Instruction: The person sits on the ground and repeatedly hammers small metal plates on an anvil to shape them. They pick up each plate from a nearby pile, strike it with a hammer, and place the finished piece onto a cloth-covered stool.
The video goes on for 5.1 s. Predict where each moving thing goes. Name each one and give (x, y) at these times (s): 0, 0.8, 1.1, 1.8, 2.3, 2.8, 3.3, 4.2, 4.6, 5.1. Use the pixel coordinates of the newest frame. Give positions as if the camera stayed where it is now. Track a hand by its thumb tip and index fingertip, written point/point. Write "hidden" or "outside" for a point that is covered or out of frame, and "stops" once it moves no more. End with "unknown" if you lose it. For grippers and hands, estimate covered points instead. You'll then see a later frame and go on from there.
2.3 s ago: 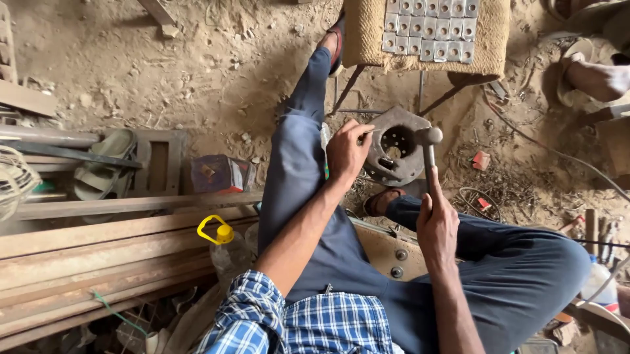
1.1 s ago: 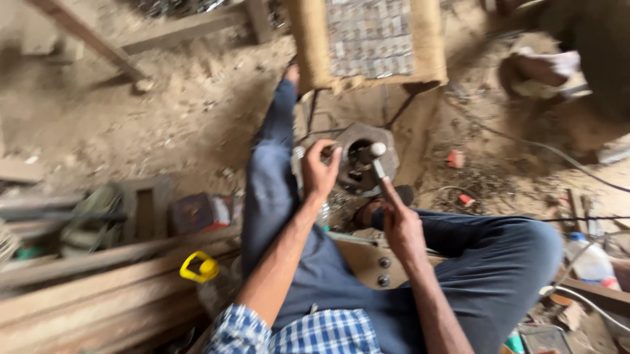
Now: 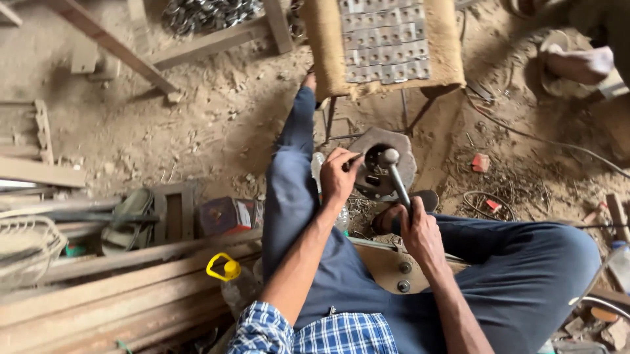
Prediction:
ball-peen hammer: (398, 183) (383, 169) (395, 159) (384, 168) (385, 169) (396, 178) (394, 187) (396, 190) (397, 188) (396, 174)
right hand: (402, 208)/(411, 202) (389, 193)/(396, 203) (397, 194)/(407, 197) (388, 196)/(398, 204) (388, 198)/(397, 205) (399, 205)/(408, 213) (397, 210)/(408, 218) (400, 212)/(409, 218) (400, 215)/(409, 217) (399, 201)/(407, 205)

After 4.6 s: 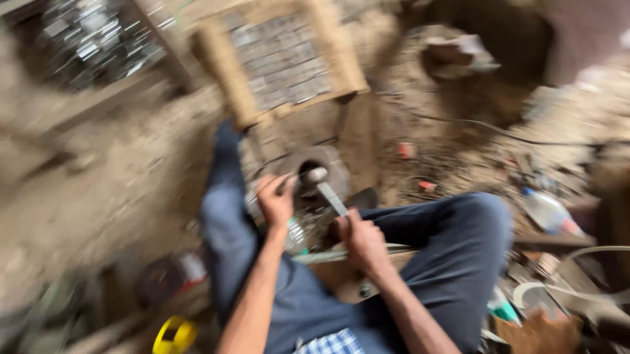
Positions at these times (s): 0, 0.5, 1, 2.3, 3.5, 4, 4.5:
ball-peen hammer: (332, 197) (323, 185) (317, 175) (307, 188) (347, 192) (345, 186) (323, 170)
right hand: (340, 221)/(350, 221) (333, 210)/(342, 211) (329, 200)/(340, 207) (320, 210)/(330, 208) (351, 214)/(360, 220) (355, 209)/(365, 216) (329, 194)/(337, 204)

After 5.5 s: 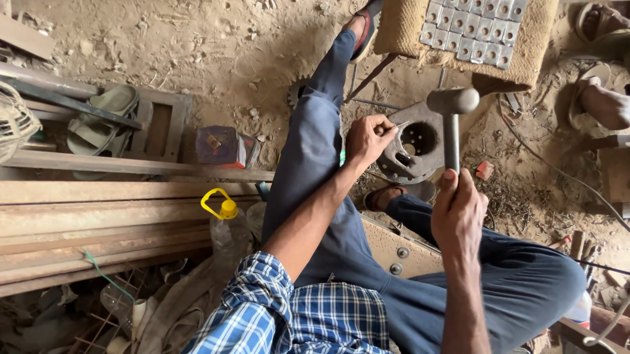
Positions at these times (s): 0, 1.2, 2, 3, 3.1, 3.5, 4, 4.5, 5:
ball-peen hammer: (452, 143) (443, 144) (417, 150) (429, 150) (432, 158) (426, 172) (419, 185) (423, 177) (434, 146)
small metal plate with a hole: (387, 129) (388, 128) (386, 129) (386, 129) (387, 128) (387, 119) (390, 124) (400, 124) (392, 120)
left hand: (396, 128)/(392, 130) (398, 128)/(393, 130) (399, 125)/(394, 128) (399, 127)/(393, 129) (397, 127)/(393, 128) (397, 115)/(390, 111) (401, 121)/(398, 115) (402, 122)/(399, 114) (398, 120)/(392, 111)
right hand: (449, 176)/(445, 188) (440, 176)/(439, 191) (423, 171)/(428, 183) (429, 175)/(428, 191) (431, 181)/(431, 196) (426, 194)/(431, 211) (415, 210)/(420, 223) (426, 199)/(424, 213) (429, 172)/(431, 185)

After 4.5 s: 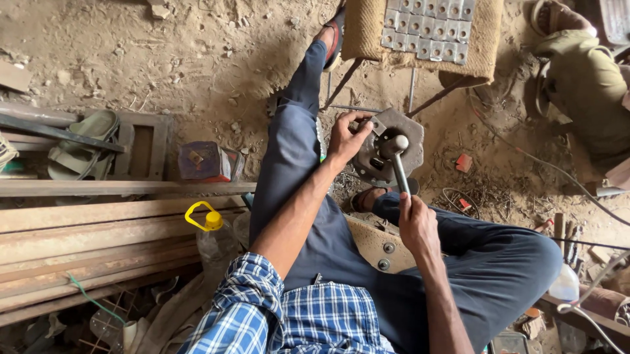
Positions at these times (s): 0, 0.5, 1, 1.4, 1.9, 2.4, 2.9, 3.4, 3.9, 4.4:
ball-peen hammer: (400, 173) (405, 142) (406, 140) (390, 146) (396, 171) (396, 172) (398, 173) (397, 174) (400, 172) (401, 169)
small metal plate with a hole: (372, 125) (365, 122) (361, 123) (355, 120) (336, 122) (339, 122) (332, 121) (333, 121) (328, 122) (334, 124)
left hand: (374, 123)/(371, 115) (370, 121)/(364, 113) (368, 119)/(368, 118) (362, 113)/(364, 115) (349, 115)/(345, 112) (349, 124)/(343, 111) (342, 118)/(337, 107) (343, 117)/(339, 109) (339, 118)/(335, 106) (349, 120)/(344, 114)
right hand: (404, 194)/(404, 208) (403, 167)/(407, 180) (407, 165)/(411, 178) (391, 168)/(399, 176) (395, 200)/(402, 192) (398, 193)/(410, 184) (398, 193)/(411, 180) (396, 194)/(402, 190) (397, 193)/(423, 169) (399, 193)/(415, 168)

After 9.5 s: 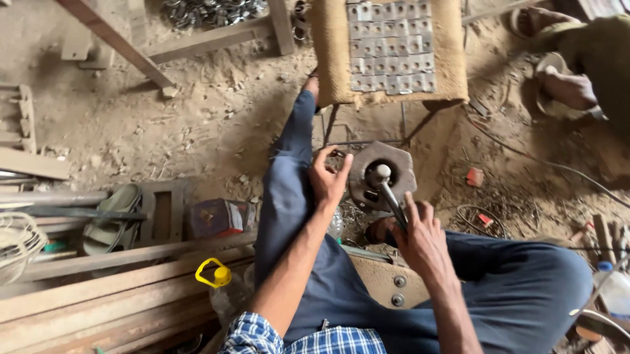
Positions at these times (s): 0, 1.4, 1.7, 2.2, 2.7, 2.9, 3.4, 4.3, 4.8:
ball-peen hammer: (392, 200) (380, 175) stops
small metal plate with a hole: (336, 160) outside outside outside outside outside outside stops
left hand: (351, 156)/(336, 146) outside (380, 9)/outside (371, 16)/outside (379, 10)/outside outside outside outside outside
right hand: (394, 225)/(409, 191) (387, 149)/(386, 142) (386, 156)/(388, 146) (384, 158)/(391, 147) (392, 158)/(392, 144) (386, 151)/(391, 135) (386, 145)/(388, 143) stops

